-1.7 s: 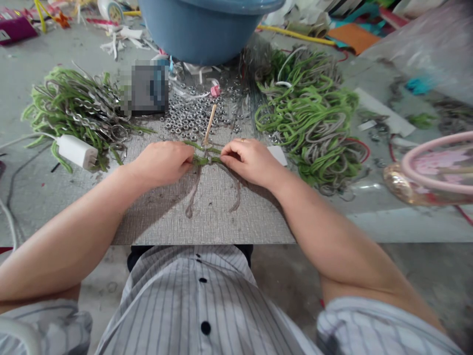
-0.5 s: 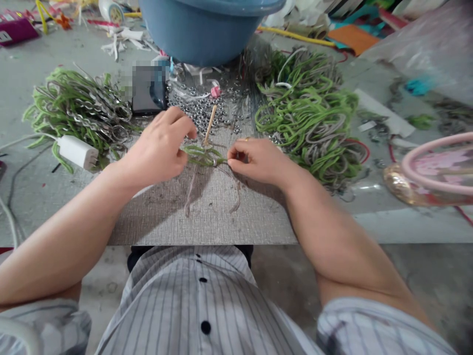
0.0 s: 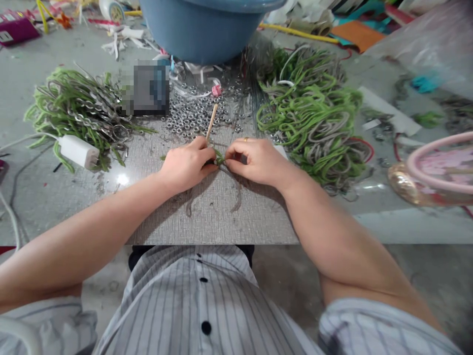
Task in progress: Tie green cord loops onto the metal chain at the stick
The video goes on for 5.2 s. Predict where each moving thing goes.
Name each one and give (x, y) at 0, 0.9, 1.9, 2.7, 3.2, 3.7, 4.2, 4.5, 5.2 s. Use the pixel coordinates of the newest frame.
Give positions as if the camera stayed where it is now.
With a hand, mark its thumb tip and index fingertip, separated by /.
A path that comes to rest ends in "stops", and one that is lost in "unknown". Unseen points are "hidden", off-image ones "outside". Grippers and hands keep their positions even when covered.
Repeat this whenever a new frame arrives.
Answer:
grey cord: (222, 172) (220, 169) (220, 176) (210, 156) (209, 154) (210, 156) (214, 159) (213, 174) (222, 180)
right hand: (228, 163)/(229, 164) (248, 145)/(247, 150) (233, 189)/(227, 193) (215, 155)/(218, 156) (213, 161)/(206, 163) (212, 163)/(212, 168) (216, 163)/(210, 144) (216, 178)/(210, 136) (225, 193)/(212, 137)

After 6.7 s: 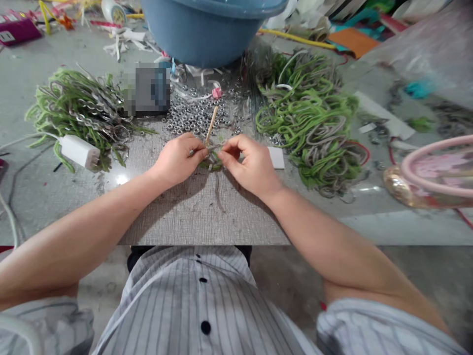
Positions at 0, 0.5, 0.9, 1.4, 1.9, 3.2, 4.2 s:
green cord: (212, 163) (212, 156) (212, 157) (211, 155) (215, 156) (209, 155) (207, 155)
left hand: (204, 151)/(203, 158) (202, 160)/(205, 162) (202, 169)/(204, 166) (202, 163)/(204, 166) (201, 166)/(204, 162) (201, 180)/(182, 141) (190, 154)/(192, 158)
right hand: (216, 154)/(219, 154) (208, 171)/(208, 166) (209, 167)/(210, 166) (208, 168)/(207, 171) (202, 195)/(205, 198) (219, 169)/(231, 146) (215, 157)/(212, 160)

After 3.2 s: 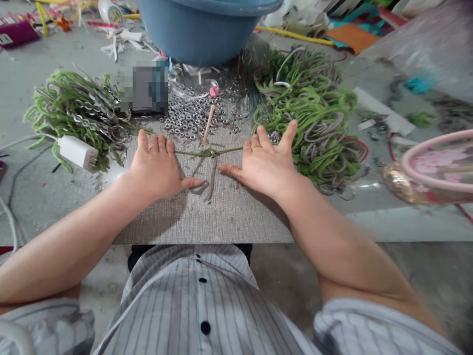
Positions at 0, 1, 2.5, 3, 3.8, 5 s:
left hand: (199, 180)/(180, 141) (188, 153)/(190, 157) (195, 160)/(193, 161) (193, 159)/(191, 155) (189, 170)/(185, 176) (197, 165)/(189, 161)
right hand: (217, 168)/(229, 144) (213, 156)/(210, 159) (206, 163)/(210, 159) (214, 162)/(213, 164) (220, 178)/(226, 180) (209, 166)/(215, 162)

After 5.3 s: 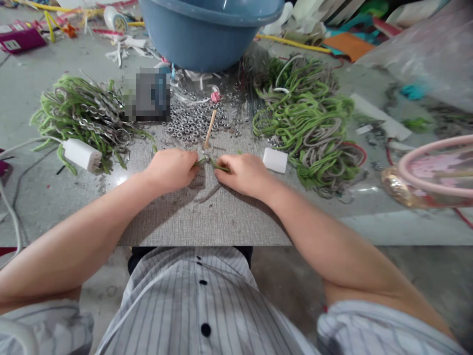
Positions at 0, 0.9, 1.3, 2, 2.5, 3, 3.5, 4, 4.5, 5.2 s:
left hand: (193, 168)/(188, 170) (191, 203)/(186, 173) (185, 151)/(186, 151) (189, 156)/(195, 156) (190, 151)/(193, 137) (195, 154)/(201, 142) (187, 153)/(196, 146) stops
right hand: (217, 171)/(219, 174) (220, 197)/(225, 175) (224, 151)/(220, 149) (230, 129)/(221, 126) (224, 126)/(210, 122) (217, 126)/(199, 120) (214, 127)/(198, 125) (220, 110)/(207, 104) (202, 120)/(196, 119) (191, 107)/(183, 110)

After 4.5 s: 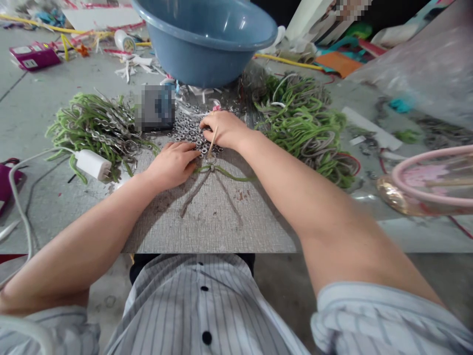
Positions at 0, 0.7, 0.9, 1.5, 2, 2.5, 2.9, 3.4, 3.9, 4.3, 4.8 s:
green cord: (217, 170) (217, 170) (217, 170) (217, 170) (218, 169) (218, 169) (210, 167) (210, 167) (213, 169) (211, 169) (204, 162)
grey cord: (212, 176) (212, 176) (212, 176) (212, 176) (212, 176) (212, 176) (212, 183) (213, 182) (235, 204) stops
small metal ring: hidden hidden hidden hidden hidden (228, 148) (213, 174) (212, 174) (227, 153) (239, 145) (215, 160)
left hand: (193, 164)/(200, 156) (194, 164)/(201, 157) (193, 163)/(201, 156) (192, 164)/(201, 156) (197, 167)/(204, 164) (197, 173)/(203, 173) (198, 179)/(206, 181) (199, 180)/(208, 182) (188, 168)/(187, 164) (166, 174)/(166, 175) (199, 152)/(195, 157)
right hand: (206, 131)/(199, 130) (195, 119)/(187, 121) (199, 112)/(191, 116) (237, 105)/(233, 101) (226, 149)/(219, 149) (230, 147)/(225, 153) (213, 176)/(213, 180) (213, 173)/(216, 179) (225, 153)/(240, 165) (235, 144)/(246, 154) (217, 160)/(216, 163)

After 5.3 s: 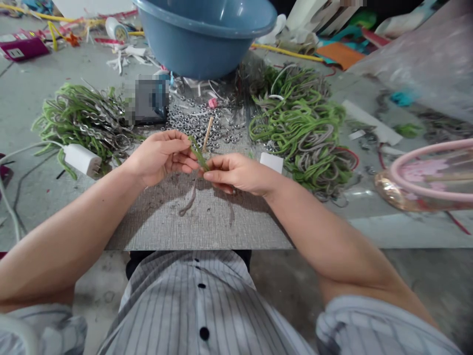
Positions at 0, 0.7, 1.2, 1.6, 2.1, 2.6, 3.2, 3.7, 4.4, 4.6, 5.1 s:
green cord: (200, 158) (205, 163) stops
small metal ring: (205, 172) (206, 165) (213, 160) (210, 160) (211, 167) (210, 165) (208, 170) stops
left hand: (192, 143)/(187, 149) (198, 167)/(212, 162) (202, 163)/(204, 168) (202, 164)/(205, 169) (203, 167)/(204, 172) (199, 169)/(199, 172) (198, 170)/(196, 174) (199, 170)/(198, 175) stops
right hand: (198, 179)/(205, 179) (200, 172)/(211, 176) (208, 142)/(216, 172) (201, 154)/(215, 172) (207, 172)/(216, 171) (214, 165)/(215, 168) (210, 170)/(207, 171) (210, 170)/(206, 171) (210, 172)/(209, 174) stops

